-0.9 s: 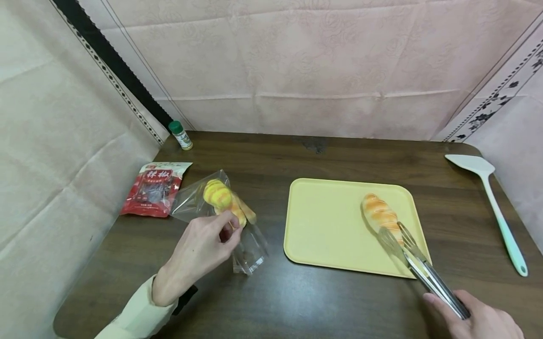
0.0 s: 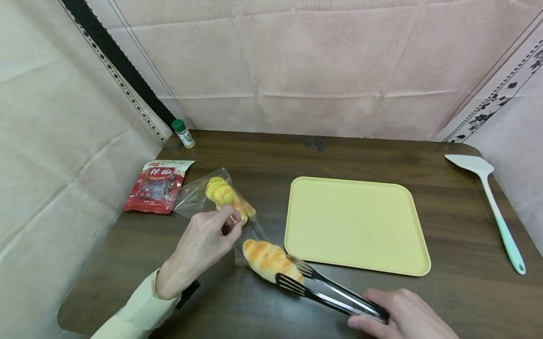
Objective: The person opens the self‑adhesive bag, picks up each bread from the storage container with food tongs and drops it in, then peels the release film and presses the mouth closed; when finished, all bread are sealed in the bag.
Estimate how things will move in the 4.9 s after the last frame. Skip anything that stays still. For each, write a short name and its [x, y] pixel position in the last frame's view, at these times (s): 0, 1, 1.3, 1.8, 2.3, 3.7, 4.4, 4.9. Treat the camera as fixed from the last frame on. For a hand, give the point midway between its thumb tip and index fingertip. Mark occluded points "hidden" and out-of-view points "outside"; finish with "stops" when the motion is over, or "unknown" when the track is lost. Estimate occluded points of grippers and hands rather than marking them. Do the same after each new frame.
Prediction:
metal food tongs: [333, 293] [306, 236] [301, 230] [299, 219] [293, 220] [333, 232] [418, 236] [466, 231]
orange-striped oblong bread roll: [271, 262] [263, 216] [256, 213] [250, 205] [243, 215] [252, 217] stops
yellow ridged bread roll: [220, 191] [217, 191] [217, 193] [216, 198] [215, 199] [208, 198] stops
left hand: [237, 223] [249, 216] [250, 217] [254, 218] [258, 217] [248, 209] stops
right hand: [359, 318] [326, 256] [320, 245] [319, 233] [308, 226] [347, 241] [430, 256] [477, 245]

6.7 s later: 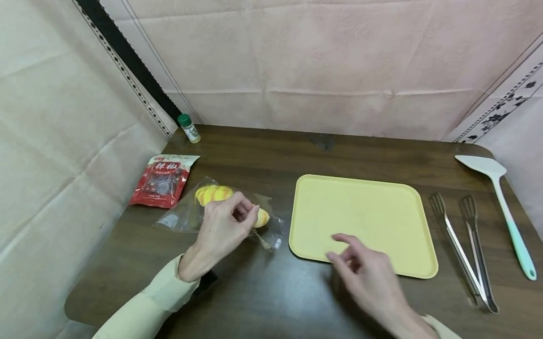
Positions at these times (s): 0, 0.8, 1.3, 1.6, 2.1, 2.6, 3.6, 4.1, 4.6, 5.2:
orange-striped oblong bread roll: [259, 218] [259, 218] [259, 218] [259, 218] [259, 218] [259, 218] [257, 211] [249, 199] [258, 211] [256, 209]
clear self-adhesive plastic bag: [215, 208] [215, 207] [215, 206] [232, 219] [224, 216] [225, 217] [241, 210] [249, 194] stops
yellow ridged bread roll: [213, 195] [213, 195] [213, 195] [213, 195] [213, 195] [213, 195] [218, 221] [231, 217] [231, 223] [237, 220]
pale golden croissant: hidden hidden hidden hidden hidden hidden [238, 202] [237, 190] [237, 197] [240, 196]
left hand: [253, 212] [254, 214] [253, 213] [250, 188] [266, 199] [268, 216] [240, 171] [212, 167] [200, 162] [198, 163]
right hand: [327, 248] [247, 234] [247, 233] [246, 240] [242, 246] [241, 247] [281, 225] [294, 200] unknown

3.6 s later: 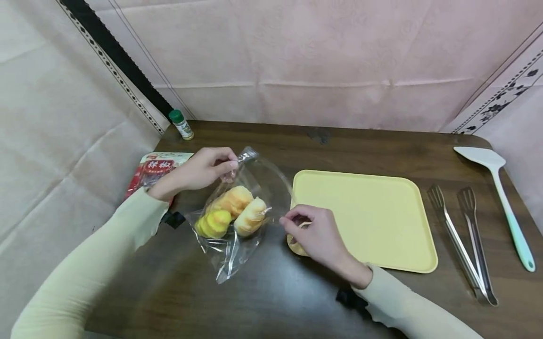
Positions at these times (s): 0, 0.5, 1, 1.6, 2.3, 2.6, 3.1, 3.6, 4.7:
orange-striped oblong bread roll: [251, 217] [235, 211] [251, 219] [243, 225] [249, 222] [253, 220] [261, 211] [255, 217] hidden
clear self-adhesive plastic bag: [238, 209] [245, 193] [242, 190] [244, 190] [247, 189] [249, 189] [254, 187] [250, 194] [251, 202]
yellow ridged bread roll: [213, 223] [227, 220] [228, 225] [234, 222] [238, 224] [239, 224] [243, 226] [246, 227] [242, 230]
pale golden croissant: [233, 202] [232, 190] [232, 197] [236, 195] [240, 196] [241, 196] [243, 199] [243, 204] [248, 206]
left hand: [235, 169] [205, 166] [193, 161] [191, 162] [205, 159] [205, 157] [215, 157] [228, 159] [246, 168]
right hand: [278, 224] [292, 199] unknown

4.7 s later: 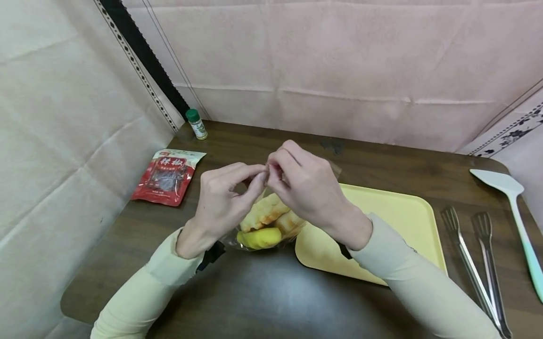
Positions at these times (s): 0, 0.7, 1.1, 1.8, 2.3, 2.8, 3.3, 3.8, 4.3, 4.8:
thin clear release film strip: hidden hidden hidden [273, 164] [286, 162] [307, 161] [322, 163] [342, 166] [356, 168] [384, 174]
left hand: [264, 174] [261, 169] [265, 173] [258, 169] [248, 163] [242, 159] [239, 159] [237, 157] [234, 157] [232, 155]
right hand: [274, 165] [279, 167] [272, 169] [279, 167] [299, 168] [323, 166] [347, 167] [377, 167] [403, 169] [438, 175]

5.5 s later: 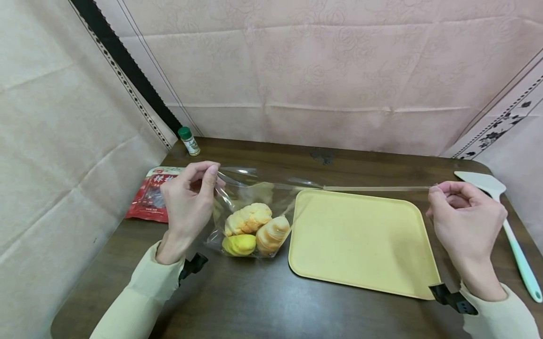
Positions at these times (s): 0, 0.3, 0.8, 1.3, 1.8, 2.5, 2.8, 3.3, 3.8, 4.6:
thin clear release film strip: [376, 188] [376, 192] [366, 241] [380, 236] stops
left hand: [216, 167] [221, 168] [219, 169] [217, 169] [217, 169] [221, 180] [219, 174] [221, 175] [217, 171] [213, 184]
right hand: [436, 189] [431, 194] [398, 223] [362, 203] [296, 188] [298, 190] [303, 186] [303, 188] [304, 188] [305, 199]

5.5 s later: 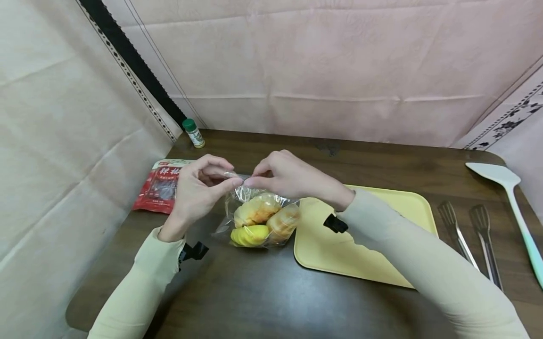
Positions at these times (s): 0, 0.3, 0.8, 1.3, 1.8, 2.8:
orange-striped oblong bread roll: [283, 224] [282, 224] [277, 224] [269, 226] [268, 226] [274, 228]
clear self-adhesive plastic bag: [259, 211] [257, 211] [254, 211] [250, 211] [250, 212] [253, 227]
yellow ridged bread roll: [249, 235] [249, 236] [244, 235] [236, 234] [235, 238] [241, 232]
pale golden croissant: [257, 210] [255, 210] [252, 209] [245, 208] [243, 211] [259, 208]
left hand: [233, 175] [241, 179] [233, 177] [227, 174] [221, 180] [239, 197]
right hand: [249, 186] [243, 190] [275, 199] [291, 205] [293, 200] [292, 197]

